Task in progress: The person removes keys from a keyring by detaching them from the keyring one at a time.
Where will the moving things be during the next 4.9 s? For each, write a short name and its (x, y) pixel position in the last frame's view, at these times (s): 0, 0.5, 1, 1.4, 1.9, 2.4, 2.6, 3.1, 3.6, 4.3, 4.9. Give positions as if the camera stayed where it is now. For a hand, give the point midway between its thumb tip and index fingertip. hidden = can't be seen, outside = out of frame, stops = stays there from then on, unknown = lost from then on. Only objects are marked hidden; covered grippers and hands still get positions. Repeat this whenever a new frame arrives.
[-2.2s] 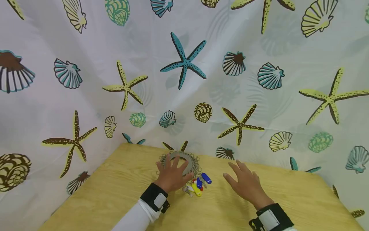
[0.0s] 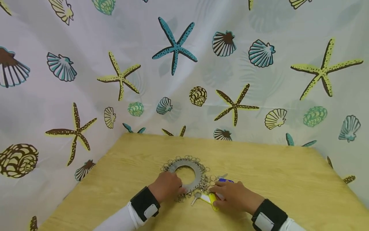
blue key tag: (225, 181) (226, 184) (226, 184) (222, 182) (218, 171) (216, 166) (216, 165) (217, 173) (220, 176) (220, 177) (217, 175)
left hand: (181, 187) (205, 166) (210, 165) (209, 167) (208, 172) (208, 170) (210, 170) stops
right hand: (210, 192) (224, 171) (222, 176) (220, 178) (214, 170) (212, 164) stops

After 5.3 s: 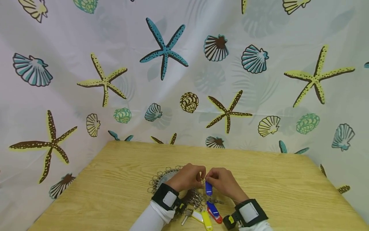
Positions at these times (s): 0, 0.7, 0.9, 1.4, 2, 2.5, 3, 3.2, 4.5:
blue key tag: (209, 188) (209, 187) (209, 188) (211, 188) (213, 189) (213, 179) stops

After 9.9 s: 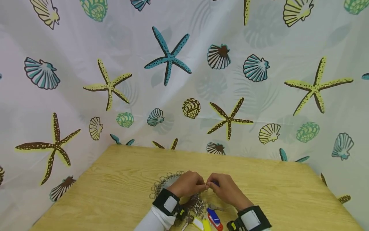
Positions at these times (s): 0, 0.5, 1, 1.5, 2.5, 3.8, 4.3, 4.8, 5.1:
blue key tag: (216, 183) (215, 183) (216, 183) (215, 183) (215, 183) (245, 186) (272, 192) (286, 194) (285, 194)
right hand: (206, 180) (206, 180) (207, 180) (206, 180) (206, 180) (237, 177) (262, 181) (277, 181) (276, 181)

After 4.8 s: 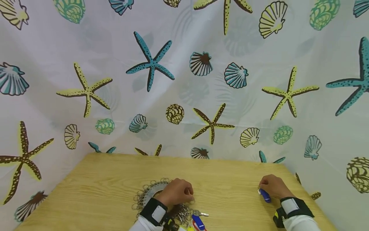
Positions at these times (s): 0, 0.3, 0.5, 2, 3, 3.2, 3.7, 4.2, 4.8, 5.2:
left hand: (194, 193) (193, 192) (192, 192) (189, 199) (189, 195) stops
right hand: (257, 182) (257, 182) (253, 177) (191, 194) (189, 191) (189, 191) (189, 190) (189, 190) (189, 188) (191, 187)

